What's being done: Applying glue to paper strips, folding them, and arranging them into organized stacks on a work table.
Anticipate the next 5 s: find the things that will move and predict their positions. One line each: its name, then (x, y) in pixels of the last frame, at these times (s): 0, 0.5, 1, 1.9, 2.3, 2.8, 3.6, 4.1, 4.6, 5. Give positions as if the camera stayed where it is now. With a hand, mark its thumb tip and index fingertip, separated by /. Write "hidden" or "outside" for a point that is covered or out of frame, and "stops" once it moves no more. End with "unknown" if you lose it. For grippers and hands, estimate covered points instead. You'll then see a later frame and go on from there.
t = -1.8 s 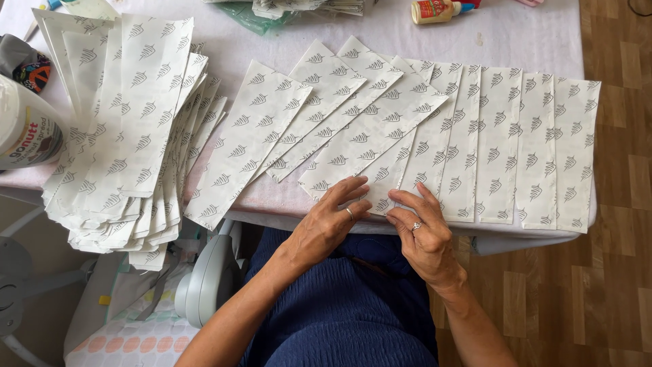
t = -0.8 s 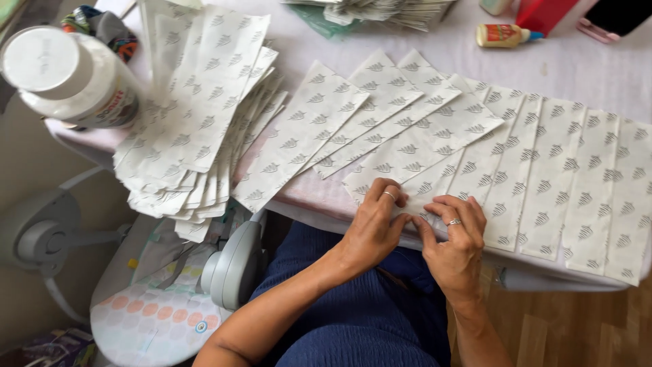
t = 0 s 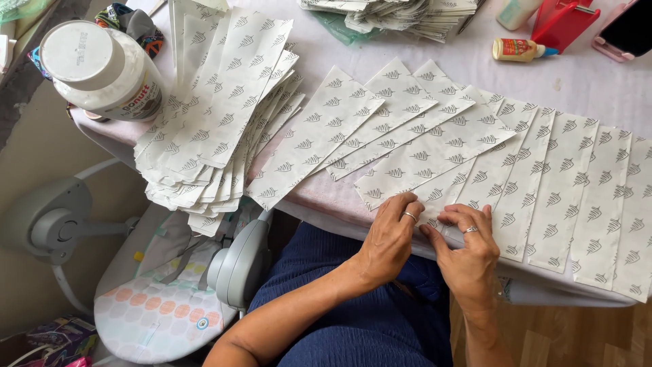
leaf-printed paper strip: (315, 137) (315, 137) (323, 156) (315, 134) (321, 132) stops
leaf-printed paper strip: (379, 112) (379, 112) (385, 128) (387, 119) (392, 122) stops
leaf-printed paper strip: (413, 119) (413, 119) (414, 132) (393, 156) stops
left hand: (405, 223)/(422, 206) (349, 195)/(372, 177) (368, 210)/(385, 178) (324, 158)/(325, 126) (369, 214)/(383, 196) (386, 222)/(400, 204) (394, 215)/(385, 215) (390, 215)/(390, 201) (401, 214)/(396, 201) (390, 208)/(392, 202)
right hand: (429, 223)/(440, 218) (430, 222)/(423, 205) (396, 225)/(402, 195) (357, 222)/(355, 190) (409, 217)/(411, 200) (400, 229)/(410, 215) (411, 223)/(413, 225) (400, 214)/(413, 211) (408, 221)/(413, 214) (401, 215)/(416, 213)

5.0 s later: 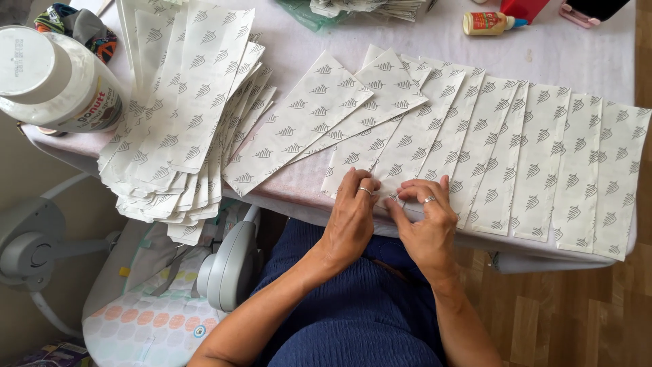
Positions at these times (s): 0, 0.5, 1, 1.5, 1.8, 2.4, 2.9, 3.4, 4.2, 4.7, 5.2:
leaf-printed paper strip: (367, 141) (367, 141) (367, 141) (362, 146) (363, 152) (371, 126) (371, 124) (374, 124) (363, 120) (363, 125) (353, 117)
leaf-printed paper strip: (417, 136) (416, 137) (427, 101) stops
left hand: (374, 195)/(375, 189) (386, 197)/(377, 185) (324, 195)/(334, 180) (324, 201)/(330, 190) (326, 200)/(327, 197) (330, 192)/(324, 196) (324, 190)/(328, 181) (331, 187)/(316, 173) (344, 191)/(324, 176) (327, 184)/(321, 177) (320, 183)/(319, 179)
right hand: (384, 201)/(399, 198) (393, 208)/(398, 203) (365, 207)/(357, 201) (347, 209)/(350, 203) (348, 210)/(352, 206) (350, 200)/(356, 207) (344, 197)/(352, 189) (352, 199)/(356, 189) (348, 201)/(356, 193) (341, 199)/(354, 193) (347, 204)/(352, 194)

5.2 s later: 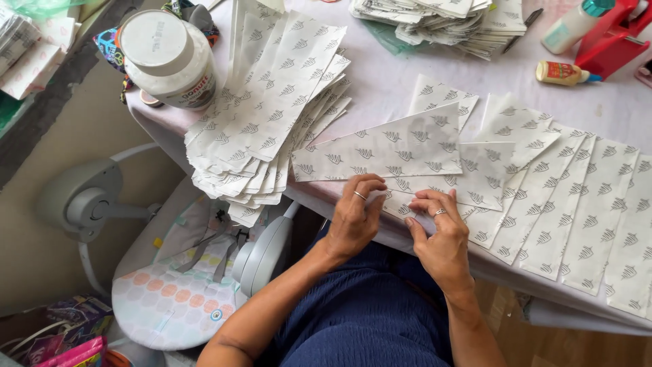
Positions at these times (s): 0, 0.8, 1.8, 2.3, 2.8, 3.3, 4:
leaf-printed paper strip: (379, 147) (376, 124) (342, 121) (374, 117) stops
leaf-printed paper strip: (448, 180) (446, 131) (383, 141) (387, 148) stops
leaf-printed paper strip: (428, 138) (427, 179) (426, 140) stops
left hand: (382, 193)/(384, 189) (346, 134)/(351, 106) (334, 125)/(344, 97) (350, 201)/(362, 183) (347, 194)/(350, 188) (345, 193)/(345, 194) (349, 187)/(345, 176)
right hand: (404, 217)/(412, 208) (416, 225)/(417, 216) (385, 199)/(385, 202) (366, 208)/(373, 198) (366, 206)/(372, 200) (366, 201)/(371, 201) (361, 190)/(369, 187)

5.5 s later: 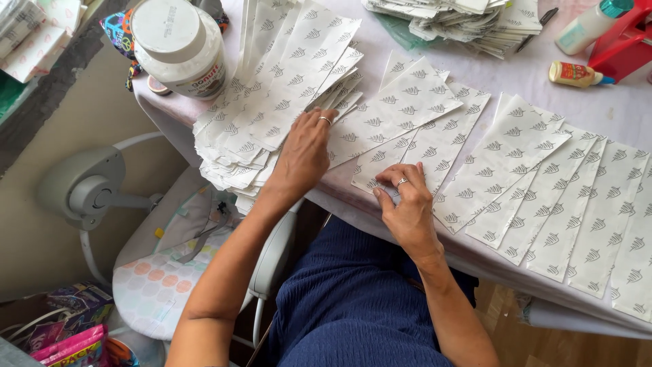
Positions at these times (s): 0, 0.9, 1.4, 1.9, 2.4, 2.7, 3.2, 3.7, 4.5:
leaf-printed paper strip: (387, 112) (375, 106) (373, 113) (376, 112) (375, 108) (375, 109) (378, 109) (376, 114) (376, 114)
leaf-printed paper strip: (397, 141) (418, 132) stops
left hand: (315, 137)/(336, 116) (339, 170)/(352, 140) (332, 180)/(334, 174) (335, 172)/(330, 172) (332, 173)/(336, 156) (327, 167)/(333, 152) (331, 166)/(332, 153) (338, 168)/(350, 158) (561, 325)/(554, 306)
right hand: (375, 188)/(378, 177) (359, 193)/(362, 176) (347, 188)/(353, 180) (352, 179)/(357, 182) (346, 174)/(357, 170) (355, 181)/(360, 171) (347, 177)/(361, 174) (494, 245)/(519, 237) (578, 328)/(573, 323)

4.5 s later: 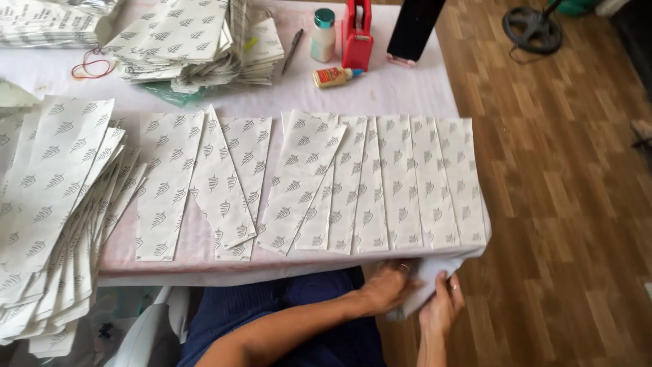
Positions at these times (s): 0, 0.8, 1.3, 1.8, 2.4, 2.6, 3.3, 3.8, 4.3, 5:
leaf-printed paper strip: (168, 183) (168, 183) (168, 183) (146, 169) (146, 171) (143, 172) (144, 171) (147, 170) (157, 182) (157, 182)
dark blue cloth: hidden hidden hidden (355, 301) (218, 182) (206, 151) (205, 135) (272, 185) (324, 293) (340, 280)
left hand: (419, 282)/(415, 267) (373, 309)/(385, 293) (218, 214)/(192, 237) (160, 207)/(166, 181) (207, 205)/(157, 183) (208, 205)/(159, 183) (209, 206)/(155, 180) (202, 205)/(155, 172) (224, 249)/(219, 261) (324, 314)/(340, 296)
right hand: (444, 272)/(441, 270) (389, 290)/(395, 298) (306, 294)/(325, 256) (356, 316)/(344, 272) (192, 182)/(178, 173) (185, 155)/(176, 151) (190, 132)/(180, 135) (247, 180)/(242, 177) (320, 301)/(318, 285) (332, 317)/(330, 310)

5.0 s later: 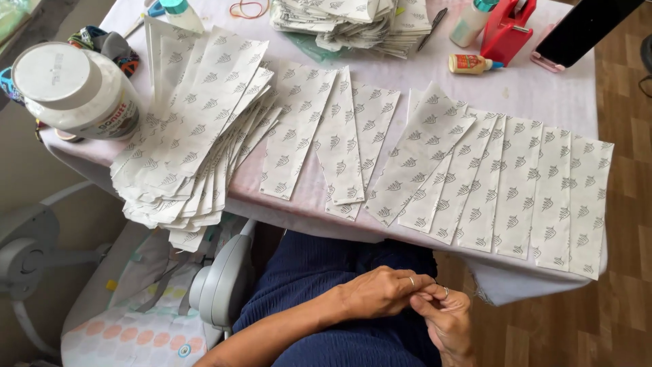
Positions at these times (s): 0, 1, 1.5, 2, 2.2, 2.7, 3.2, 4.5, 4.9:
leaf-printed paper strip: (297, 131) (325, 133) (349, 139) hidden hidden hidden hidden hidden hidden
leaf-printed paper strip: (420, 153) (420, 153) (403, 152) hidden hidden hidden hidden hidden hidden
bunch of leaf-printed paper strips: (511, 186) (469, 183) (387, 157) (393, 147) (391, 153) (518, 111) (380, 156) (341, 66) (354, 110)
left hand: (412, 297)/(433, 285) (371, 154)/(338, 127) (368, 143)/(332, 120) (378, 151)/(353, 134) (373, 156)/(349, 135) (344, 168)/(323, 130) (395, 144)/(373, 128) (340, 72)/(315, 52) (345, 126)/(339, 108)
right hand: (411, 302)/(411, 295) (449, 178)/(495, 170) (392, 153)/(433, 151) (407, 164)/(419, 139) (415, 169)/(434, 137) (481, 142)/(523, 106) (367, 175)/(385, 148) (360, 228)/(347, 202) (440, 182)/(446, 130)

